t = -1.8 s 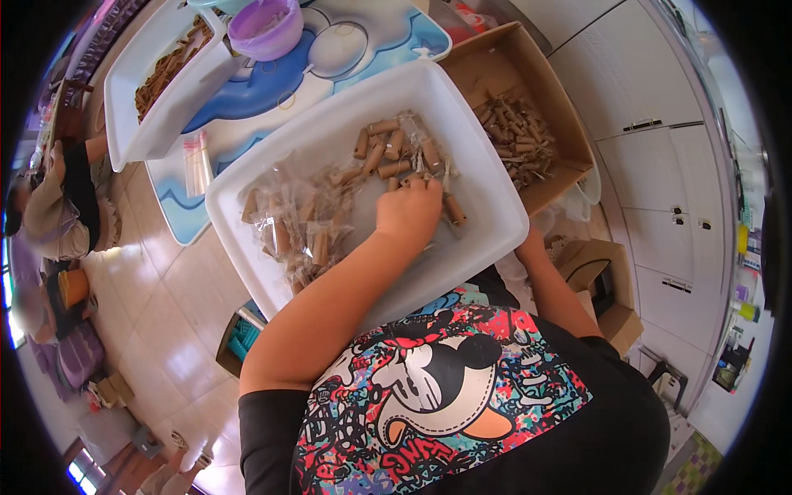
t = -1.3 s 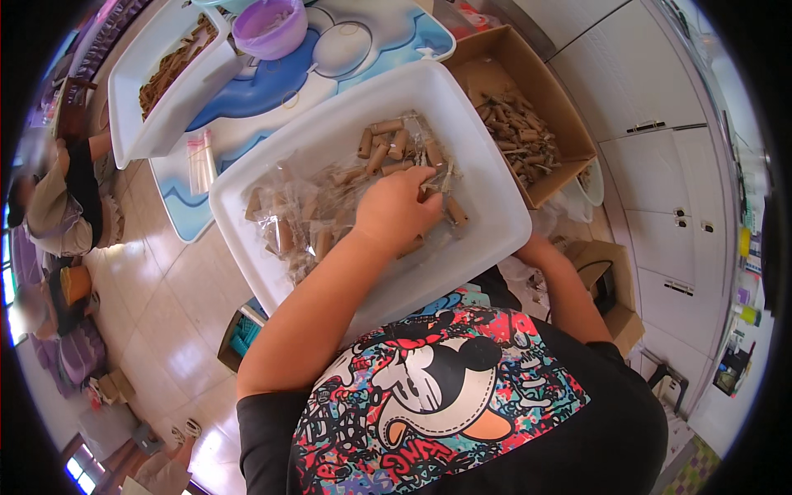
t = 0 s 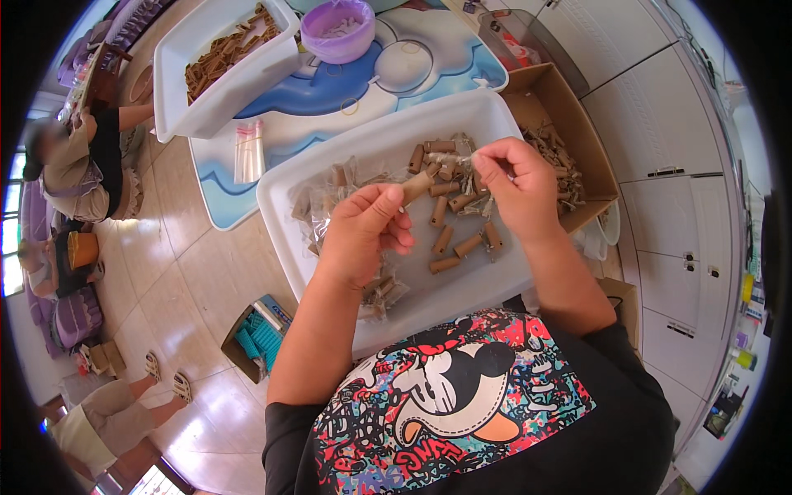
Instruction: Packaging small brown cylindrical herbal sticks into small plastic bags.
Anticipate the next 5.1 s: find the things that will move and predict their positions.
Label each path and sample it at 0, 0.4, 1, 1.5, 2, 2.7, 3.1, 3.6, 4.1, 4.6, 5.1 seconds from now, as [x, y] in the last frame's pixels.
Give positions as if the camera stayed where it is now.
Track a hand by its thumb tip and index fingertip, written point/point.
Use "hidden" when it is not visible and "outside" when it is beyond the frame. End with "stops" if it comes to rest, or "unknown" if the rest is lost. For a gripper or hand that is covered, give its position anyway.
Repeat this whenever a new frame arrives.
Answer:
brown cylindrical stick: [416, 186] [417, 188] [421, 162] [420, 166] [419, 161] [423, 159] [417, 170] [416, 200] [419, 207] [402, 220] [413, 223]
small clear plastic bag: hidden hidden hidden [245, 200] [252, 200] [382, 188] [387, 185] [395, 217] [408, 222] [406, 225] [417, 220]
stack of clear bags with pink strips: [249, 151] [249, 151] [247, 150] [245, 170] [251, 159] stops
thin clear packet of small parts: [450, 160] [437, 176] [410, 185] [409, 187] [409, 179] [417, 178] [412, 186] hidden hidden hidden [426, 221]
left hand: [394, 188]/[408, 198] [397, 187]/[407, 192] [240, 163]/[222, 176] [229, 186]/[232, 192] [240, 185]/[239, 185] [354, 181]/[356, 182] [364, 193]/[363, 184] [401, 226]/[396, 206] [403, 212]/[416, 207] [394, 199]/[411, 201] [395, 195]/[402, 187]
right hand: [477, 161]/[480, 160] [438, 188]/[435, 177] [445, 160]/[427, 160] [444, 164]/[428, 164] [443, 167]/[432, 156] [443, 170]/[439, 150] [439, 169]/[431, 164] [438, 191]/[424, 182] [439, 196]/[425, 180] [421, 205]/[415, 196] [425, 200]/[421, 183]

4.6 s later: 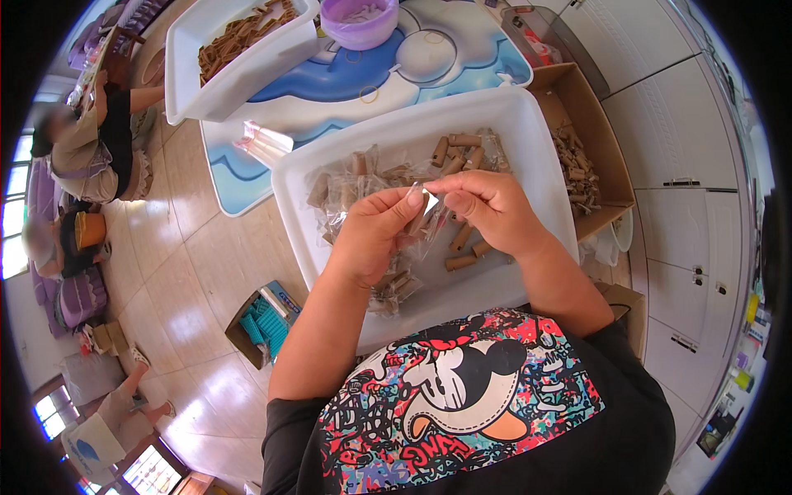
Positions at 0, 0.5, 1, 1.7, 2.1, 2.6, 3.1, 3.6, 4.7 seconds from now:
brown cylindrical stick: [418, 215] [430, 219] [425, 226] [445, 230] [428, 217] [427, 220] [392, 217] [402, 201] hidden
small clear plastic bag: [422, 220] [434, 216] [430, 223] [451, 225] [430, 212] [429, 214] [396, 213] [402, 201] hidden
thin clear packet of small parts: hidden [445, 219] [440, 228] [460, 232] hidden hidden hidden hidden hidden
left hand: [413, 194]/[430, 197] [414, 190]/[422, 182] [416, 197]/[422, 188] [437, 210]/[440, 199] [407, 190]/[412, 185] [401, 192]/[408, 186] [371, 191]/[368, 182] [492, 235]/[484, 227] [436, 215]/[432, 190]
right hand: [442, 202]/[435, 193] [445, 197]/[442, 179] [453, 179]/[445, 163] [453, 168]/[458, 169] [454, 172]/[445, 172] [447, 183]/[439, 185] [459, 159]/[445, 164] [574, 127]/[555, 113] [489, 156]/[486, 152]

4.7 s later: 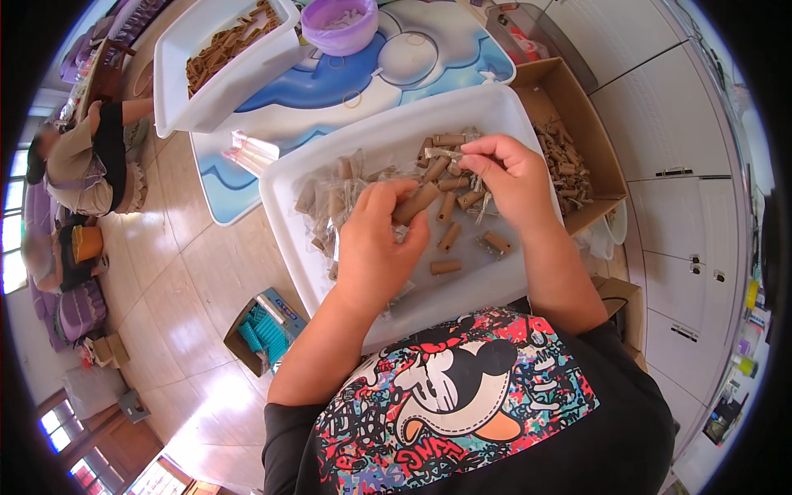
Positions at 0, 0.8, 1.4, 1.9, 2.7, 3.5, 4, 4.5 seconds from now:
brown cylindrical stick: [416, 203] [415, 197] [434, 182] [448, 168] [473, 168] [441, 201] [414, 214] [425, 229]
small clear plastic bag: hidden hidden hidden hidden [311, 187] [409, 214] [419, 215] [429, 223]
thin clear packet of small parts: [443, 153] [429, 178] [418, 199] [435, 185] [455, 182] hidden hidden hidden
left hand: [419, 215]/[413, 191] [415, 201]/[415, 189] [254, 147]/[245, 169] [250, 161]/[241, 176] [304, 177]/[303, 170] [415, 217]/[410, 202] [432, 219]/[429, 198] [429, 205]/[431, 193]
right hand: [470, 154]/[467, 151] [436, 206]/[424, 178] [443, 195]/[435, 172] [460, 180]/[451, 162] [481, 182]/[477, 159] [453, 213]/[449, 191] [444, 211]/[443, 193] [452, 212]/[444, 205]

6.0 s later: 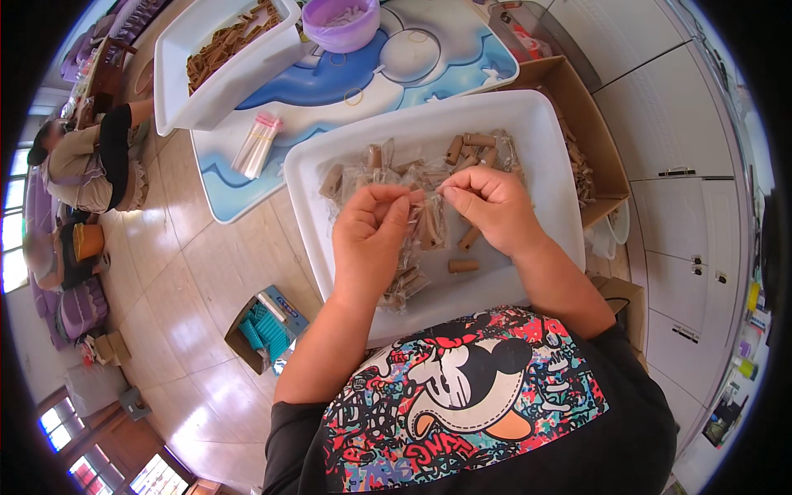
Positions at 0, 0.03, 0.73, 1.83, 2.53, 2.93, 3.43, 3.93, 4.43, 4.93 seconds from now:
brown cylindrical stick: [428, 228] [428, 228] [368, 226] hidden hidden hidden hidden hidden hidden hidden
brown cylindrical stick: [469, 238] [469, 238] [469, 238] [443, 203] [428, 182] [419, 176] [452, 212] [437, 203] [445, 200] [439, 189]
small clear plastic bag: [429, 222] [430, 221] [371, 220] hidden hidden hidden hidden hidden hidden hidden
thin clear packet of small parts: hidden hidden hidden hidden [448, 213] [450, 215] [474, 171] [459, 195] [444, 218] [440, 210]
left hand: [403, 197]/[408, 192] [403, 197]/[408, 192] [358, 200]/[357, 190] [443, 220]/[439, 196] [419, 196]/[416, 173] [411, 190]/[404, 166] [436, 202]/[438, 213] [412, 185]/[423, 197] [424, 200]/[428, 194] [421, 199]/[420, 180]
right hand: [448, 193]/[441, 194] [449, 192]/[441, 193] [494, 149]/[476, 149] [460, 209]/[455, 185] [461, 200]/[456, 201] [467, 194]/[465, 204] [503, 168]/[502, 165] [459, 215]/[451, 191] [462, 207]/[454, 196] [457, 196]/[449, 175]

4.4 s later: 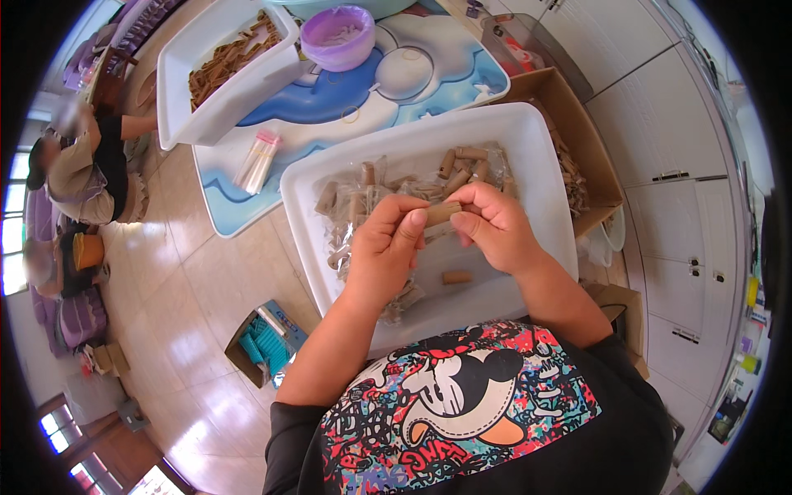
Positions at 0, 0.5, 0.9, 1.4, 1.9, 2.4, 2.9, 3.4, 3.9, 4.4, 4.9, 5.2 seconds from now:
brown cylindrical stick: [439, 213] [433, 202] [445, 195] [438, 200] [441, 198] [451, 186] [469, 175] [464, 180] [459, 186] [450, 190] [436, 222] [428, 231]
small clear plastic bag: hidden hidden hidden [250, 184] [239, 196] [302, 191] [400, 214] [408, 221] [412, 237] [408, 237] [415, 233] [426, 240]
thin clear packet of small parts: [438, 230] [435, 222] [438, 218] [432, 223] [435, 221] [445, 204] [455, 197] [453, 198] [449, 202] [447, 206] hidden hidden
left hand: [419, 213]/[423, 207] [416, 212]/[415, 194] [295, 170]/[292, 165] [239, 180]/[237, 182] [227, 188]/[227, 189] [280, 183]/[281, 182] [376, 219]/[375, 221] [391, 221]/[386, 226] [397, 226]/[393, 227] [399, 230]/[396, 231] [422, 246]/[418, 229] [434, 248]/[439, 241]
right hand: [455, 219]/[448, 209] [450, 209]/[443, 189] [461, 199]/[450, 184] [455, 204]/[445, 187] [454, 204]/[447, 187] [467, 193]/[459, 175] [482, 185]/[478, 164] [477, 190]/[474, 168] [472, 194]/[469, 178] [463, 194]/[460, 184] [451, 222]/[441, 208] [446, 226]/[436, 212]

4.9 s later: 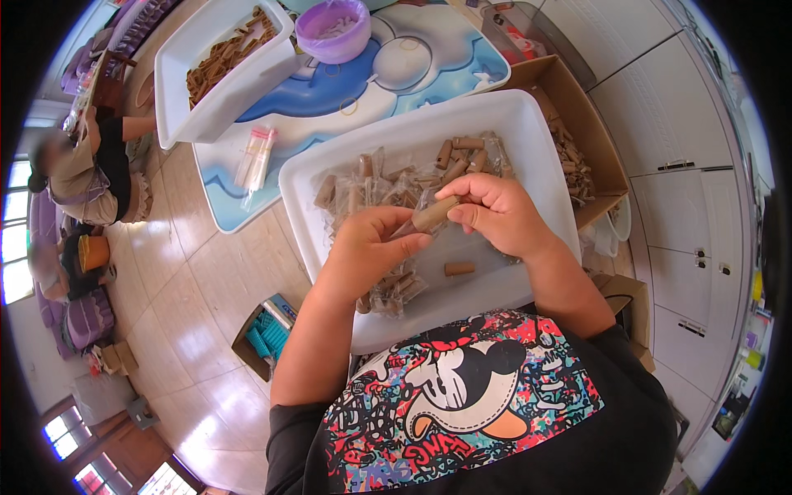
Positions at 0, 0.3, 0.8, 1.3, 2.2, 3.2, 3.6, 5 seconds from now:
brown cylindrical stick: [436, 213] [428, 222] [420, 240] [429, 241] [415, 229] [422, 234] [426, 201] hidden
small clear plastic bag: [415, 225] [427, 232] [425, 239] [431, 238] [418, 224] [420, 226] [422, 200] hidden
left hand: [422, 238]/[418, 220] [434, 240]/[440, 232] [428, 219]/[428, 193] [426, 220]/[440, 205] [407, 206]/[416, 191] [395, 212]/[401, 197] [431, 225]/[418, 194] [471, 477]/[448, 466]
right hand: [452, 213]/[441, 199] [446, 217]/[436, 203] [436, 236]/[423, 215] [440, 213]/[434, 199] [440, 198]/[436, 198] [441, 203]/[440, 206] [450, 190]/[449, 191] [533, 466]/[527, 460]

